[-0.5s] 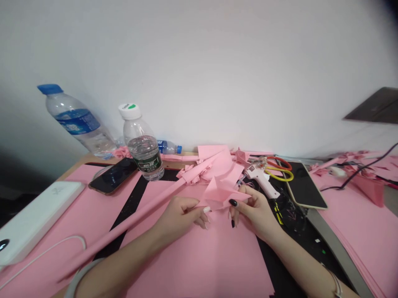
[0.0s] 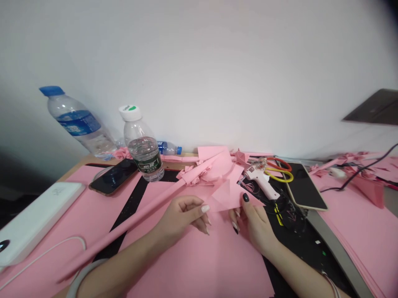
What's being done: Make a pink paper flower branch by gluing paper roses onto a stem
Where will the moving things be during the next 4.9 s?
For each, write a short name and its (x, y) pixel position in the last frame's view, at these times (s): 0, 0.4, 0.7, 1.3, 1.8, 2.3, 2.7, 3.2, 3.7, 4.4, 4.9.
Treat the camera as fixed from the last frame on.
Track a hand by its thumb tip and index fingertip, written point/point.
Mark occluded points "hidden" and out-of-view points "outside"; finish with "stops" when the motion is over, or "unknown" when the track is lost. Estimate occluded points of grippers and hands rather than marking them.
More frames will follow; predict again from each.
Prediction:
folded pink paper piece: (228, 197) (222, 200) (220, 206) (220, 203) (219, 184) (218, 189) (216, 184) (219, 189) (218, 189) (214, 181) (217, 184)
left hand: (212, 207)/(206, 217) (212, 204)/(209, 217) (210, 208)/(202, 230) (210, 201)/(202, 234) (211, 180)/(205, 209) (213, 185)/(202, 211) (213, 183)/(201, 206) (211, 186)/(200, 213) (210, 186)/(201, 214) (205, 178)/(199, 205) (209, 183)/(202, 211)
right hand: (242, 194)/(240, 224) (235, 202)/(230, 231) (232, 212)/(232, 239) (226, 206)/(228, 233) (225, 190)/(220, 216) (226, 191)/(225, 205) (229, 186)/(227, 174) (219, 200)/(217, 201) (220, 202)/(216, 201) (218, 195)/(220, 176) (229, 185)/(230, 206)

